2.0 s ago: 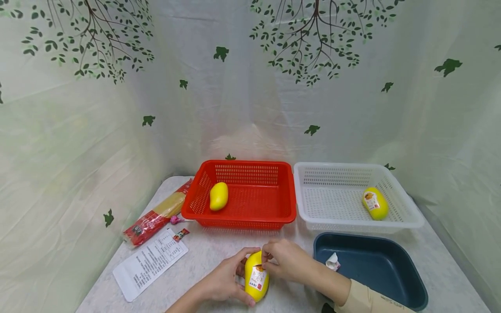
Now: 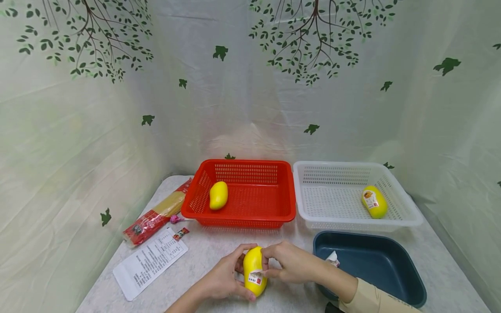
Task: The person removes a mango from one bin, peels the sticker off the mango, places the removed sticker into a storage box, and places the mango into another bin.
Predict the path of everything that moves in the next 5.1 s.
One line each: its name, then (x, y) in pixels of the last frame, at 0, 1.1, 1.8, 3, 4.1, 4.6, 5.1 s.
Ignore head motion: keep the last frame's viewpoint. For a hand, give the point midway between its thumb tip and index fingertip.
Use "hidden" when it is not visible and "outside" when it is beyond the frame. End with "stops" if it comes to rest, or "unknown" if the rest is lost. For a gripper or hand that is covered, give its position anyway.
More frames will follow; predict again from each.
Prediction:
white printed fruit sticker: (256, 276) (258, 277) (260, 277) (310, 253) (361, 273) stops
right hand: (257, 273) (262, 276) (264, 276) (309, 247) (353, 265) stops

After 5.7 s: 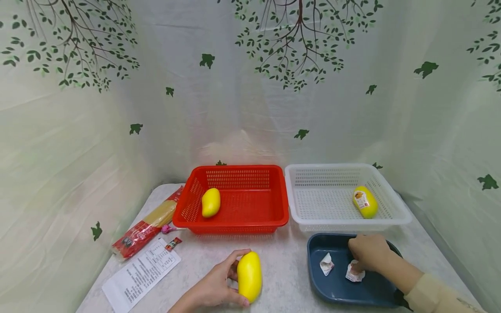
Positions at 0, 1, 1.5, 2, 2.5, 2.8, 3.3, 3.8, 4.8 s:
yellow mango: (250, 276) (249, 277) (249, 277) (246, 276) (244, 272) (242, 267) (232, 230) (229, 197) (234, 173)
left hand: (243, 273) (243, 274) (243, 273) (240, 272) (237, 268) (235, 263) (224, 229) (221, 197) (228, 174)
right hand: (348, 266) (327, 257) (304, 238) (282, 215) (272, 209) stops

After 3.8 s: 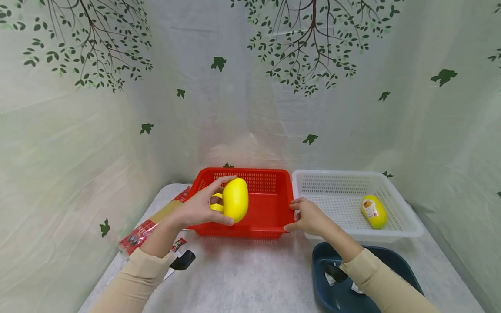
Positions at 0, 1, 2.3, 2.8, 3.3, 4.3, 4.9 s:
yellow mango: (236, 200) (241, 176) (240, 202) (240, 205) stops
left hand: (228, 200) (235, 176) (233, 199) (233, 203) (234, 203) (235, 202) (236, 194)

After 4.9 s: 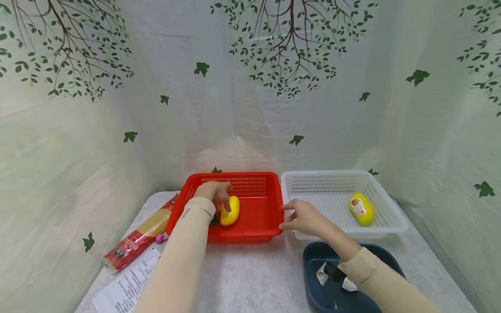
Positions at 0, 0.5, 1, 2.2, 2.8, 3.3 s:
left hand: (225, 198) (235, 193) (258, 182) (317, 179) (342, 190) (358, 204)
right hand: (273, 218) (300, 212) (351, 204) (391, 214) stops

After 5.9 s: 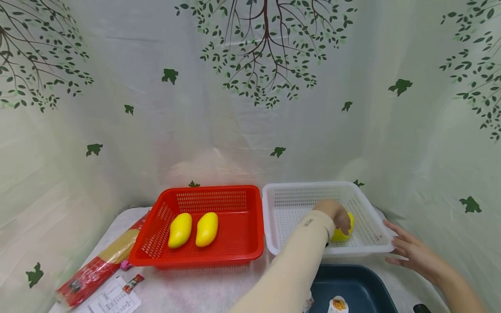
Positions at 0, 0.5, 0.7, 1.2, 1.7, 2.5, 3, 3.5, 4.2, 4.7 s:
yellow mango with sticker: (341, 227) (335, 237) (334, 237) (335, 235) (332, 219) (319, 205) (291, 211) (258, 237) (221, 299) (213, 312)
left hand: (338, 229) (328, 230) (330, 232) (331, 230) (331, 219) (316, 203) (286, 207) (253, 230) (220, 287) (212, 301)
right hand: (379, 228) (378, 227) (378, 227) (378, 227) (377, 228) (377, 227) (374, 229) (380, 236) stops

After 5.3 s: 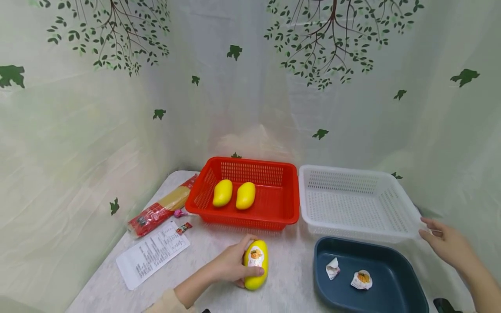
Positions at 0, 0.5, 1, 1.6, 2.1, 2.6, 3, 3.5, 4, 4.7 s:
right hand: (413, 224) (369, 214) (301, 230) (264, 251) (259, 251) stops

